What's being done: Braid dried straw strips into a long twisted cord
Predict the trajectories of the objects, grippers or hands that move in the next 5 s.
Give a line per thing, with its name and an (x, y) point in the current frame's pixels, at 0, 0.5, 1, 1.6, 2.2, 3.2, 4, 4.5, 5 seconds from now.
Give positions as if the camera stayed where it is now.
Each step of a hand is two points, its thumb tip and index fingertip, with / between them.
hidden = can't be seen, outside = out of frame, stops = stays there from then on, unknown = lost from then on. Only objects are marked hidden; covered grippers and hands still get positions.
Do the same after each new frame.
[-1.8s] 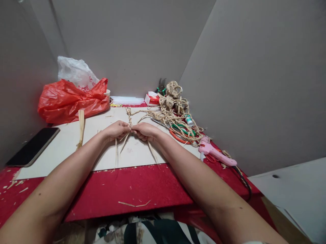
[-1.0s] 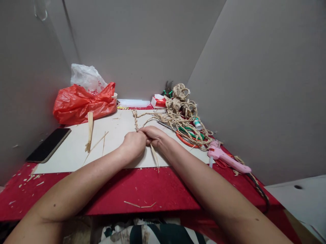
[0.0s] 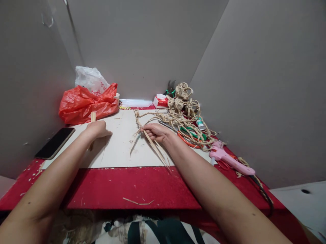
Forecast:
thin straw strip: (106, 136) (110, 133) (135, 140) (136, 138) hidden hidden hidden hidden hidden
left hand: (112, 134)/(105, 133) (112, 132)/(113, 132) (141, 129)/(139, 130) (141, 130)/(139, 131) (139, 129)/(139, 131) (140, 130)/(138, 133) (141, 131)/(137, 130) stops

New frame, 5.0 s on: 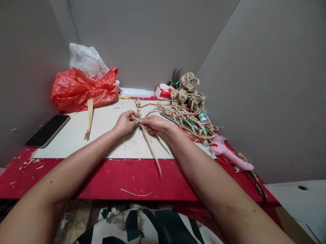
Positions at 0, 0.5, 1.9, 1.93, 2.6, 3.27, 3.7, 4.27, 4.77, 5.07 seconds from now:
left hand: (139, 123)/(138, 119) (138, 123)/(143, 112) (140, 121)/(140, 124) (140, 121)/(140, 124) (141, 122)/(140, 126) (141, 121)/(133, 122) (140, 120)/(138, 122) unknown
right hand: (137, 122)/(145, 124) (138, 121)/(142, 123) (140, 122)/(143, 124) (140, 122)/(143, 124) (145, 123)/(145, 127) (136, 128)/(137, 131) (139, 111)/(142, 120) (138, 120)/(144, 125) (136, 122)/(142, 123) (135, 122)/(144, 123)

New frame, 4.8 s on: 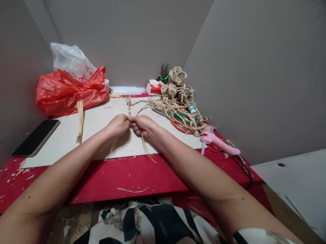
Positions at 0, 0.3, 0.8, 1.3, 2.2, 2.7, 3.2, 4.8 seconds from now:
wide dried husk strip: (80, 121) (80, 121) (80, 121) (80, 121) (80, 121) (80, 121) (80, 121) (88, 105)
left hand: (129, 123)/(131, 127) (130, 124)/(133, 125) (125, 114)/(126, 114) (132, 121)/(133, 125) (134, 122)/(132, 126) (132, 123)/(123, 123) (131, 121)/(126, 124) unknown
right hand: (129, 121)/(134, 122) (128, 121)/(136, 121) (132, 120)/(134, 119) (132, 123)/(134, 124) (133, 122)/(135, 127) (129, 126)/(129, 128) (125, 128)/(124, 129) (78, 100)/(75, 93)

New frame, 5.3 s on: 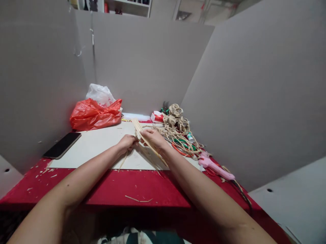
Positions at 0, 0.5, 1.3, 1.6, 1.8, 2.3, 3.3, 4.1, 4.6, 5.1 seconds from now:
braided straw cord: (138, 138) (140, 129) (135, 131) (134, 133) (136, 131) (136, 131) hidden hidden (140, 133) (142, 134)
wide dried husk strip: (146, 138) (138, 161) (139, 172) (134, 174) (134, 173) (133, 175) hidden (105, 131) (96, 142) (96, 142)
right hand: (141, 132)/(142, 137) (142, 151)/(141, 150) (136, 150)/(138, 154) (136, 149)/(138, 153) (138, 148)/(139, 150) (138, 146)/(140, 152) (148, 137)/(151, 138) (107, 114)/(114, 124) (146, 134)/(146, 136) (143, 140)/(144, 140)

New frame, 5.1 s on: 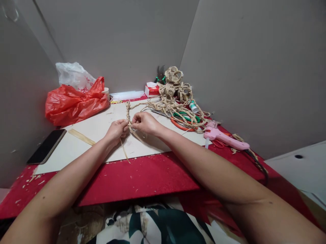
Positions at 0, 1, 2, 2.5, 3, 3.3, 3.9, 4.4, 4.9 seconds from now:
left hand: (131, 122)/(127, 126) (130, 122)/(128, 128) (129, 124)/(128, 130) (129, 126)/(126, 133) (128, 126)/(128, 131) (129, 126)/(129, 131) (131, 130)/(134, 131) (132, 128)/(134, 131) (132, 124)/(130, 128)
right hand: (132, 126)/(133, 125) (133, 123)/(134, 125) (130, 126)/(129, 130) (133, 128)/(131, 131) (131, 127)/(132, 132) (130, 126)/(133, 130) (130, 126)/(133, 127) stops

